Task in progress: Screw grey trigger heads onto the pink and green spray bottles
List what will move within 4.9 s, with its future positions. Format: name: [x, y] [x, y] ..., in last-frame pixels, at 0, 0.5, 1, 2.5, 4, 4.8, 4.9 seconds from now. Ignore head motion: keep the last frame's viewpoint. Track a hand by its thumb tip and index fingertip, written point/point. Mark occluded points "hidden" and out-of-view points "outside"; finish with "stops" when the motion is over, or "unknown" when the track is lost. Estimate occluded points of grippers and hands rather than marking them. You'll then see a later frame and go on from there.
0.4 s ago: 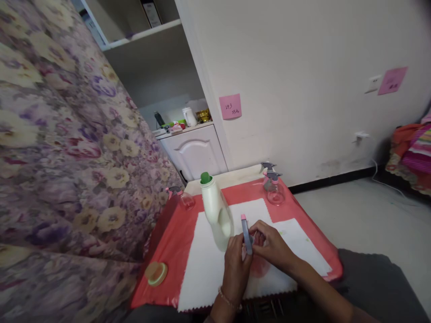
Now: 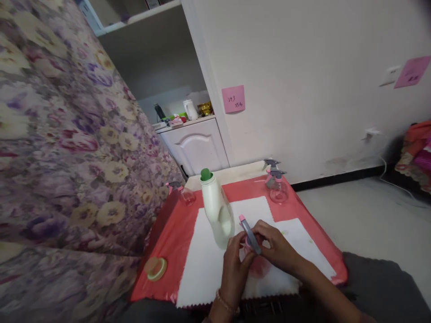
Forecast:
left hand: [253, 252]/[248, 234] [253, 252]/[249, 236] [253, 235]/[254, 233] [251, 238]/[251, 239] stops

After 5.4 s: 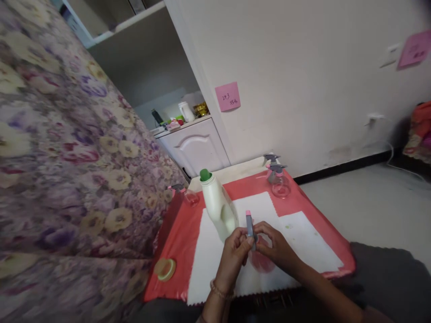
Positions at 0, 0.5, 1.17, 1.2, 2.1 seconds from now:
left hand: [253, 237]/[255, 236] [252, 239]/[255, 236] [254, 259]/[253, 242] [255, 260]/[253, 242] [266, 280]/[257, 240]
right hand: [253, 244]/[252, 240] [257, 259]/[253, 238] [262, 264]/[254, 236] [262, 263]/[254, 236] [268, 251]/[259, 240]

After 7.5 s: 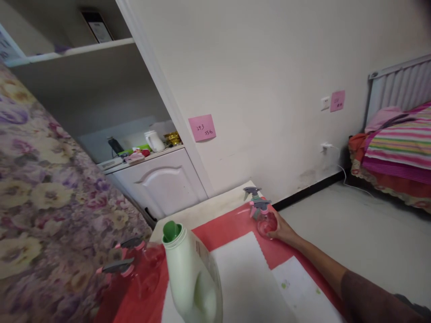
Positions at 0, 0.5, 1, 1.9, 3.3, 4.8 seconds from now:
pink spray bottle: [267, 224] [288, 220] outside outside outside outside
grey trigger head with pink nozzle: [261, 205] [287, 189] [244, 292] outside outside outside
right hand: [269, 232]/[266, 211] [285, 223]/[289, 203] outside/[253, 307] outside outside outside

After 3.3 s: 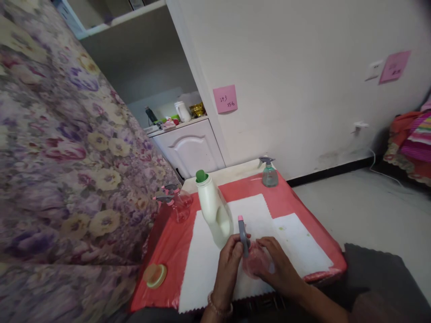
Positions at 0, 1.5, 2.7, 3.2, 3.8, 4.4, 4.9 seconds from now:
left hand: [242, 242]/[248, 236] [246, 234]/[250, 236] stops
right hand: [258, 267]/[257, 244] [246, 244]/[250, 242] [246, 250]/[247, 240] stops

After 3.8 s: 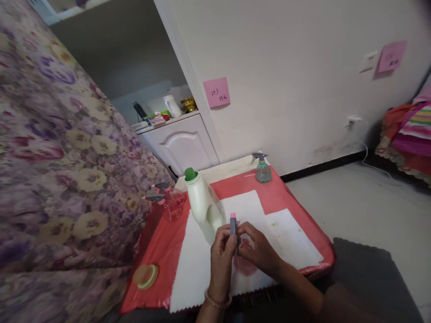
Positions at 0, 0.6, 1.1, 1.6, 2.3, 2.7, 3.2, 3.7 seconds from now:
grey trigger head with pink nozzle: [234, 231] [233, 231] [233, 231] [232, 231] [224, 230] [217, 233] [211, 232] [176, 277]
left hand: [235, 235]/[238, 238] [234, 235]/[237, 237] [233, 234]/[237, 240] [234, 233]/[236, 239] [225, 234]/[231, 229] [215, 240]/[221, 234] [214, 238]/[220, 235] [179, 294]/[183, 272]
right hand: [235, 248]/[237, 240] [236, 250]/[235, 242] [237, 250]/[236, 240] [236, 249]/[235, 242] [240, 273]/[236, 235] [245, 269]/[239, 238] [241, 272]/[238, 238] [246, 268]/[239, 242]

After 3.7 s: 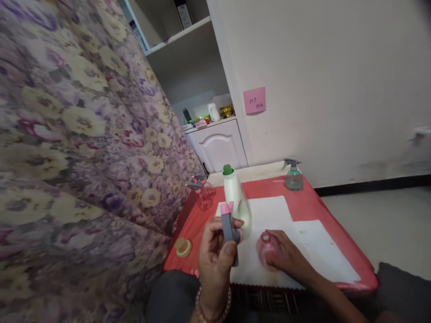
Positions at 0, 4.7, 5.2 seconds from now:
pink spray bottle: [269, 250] [238, 160] [238, 161]
right hand: [272, 256]/[265, 233] [253, 161]/[234, 152] [253, 162]/[233, 152]

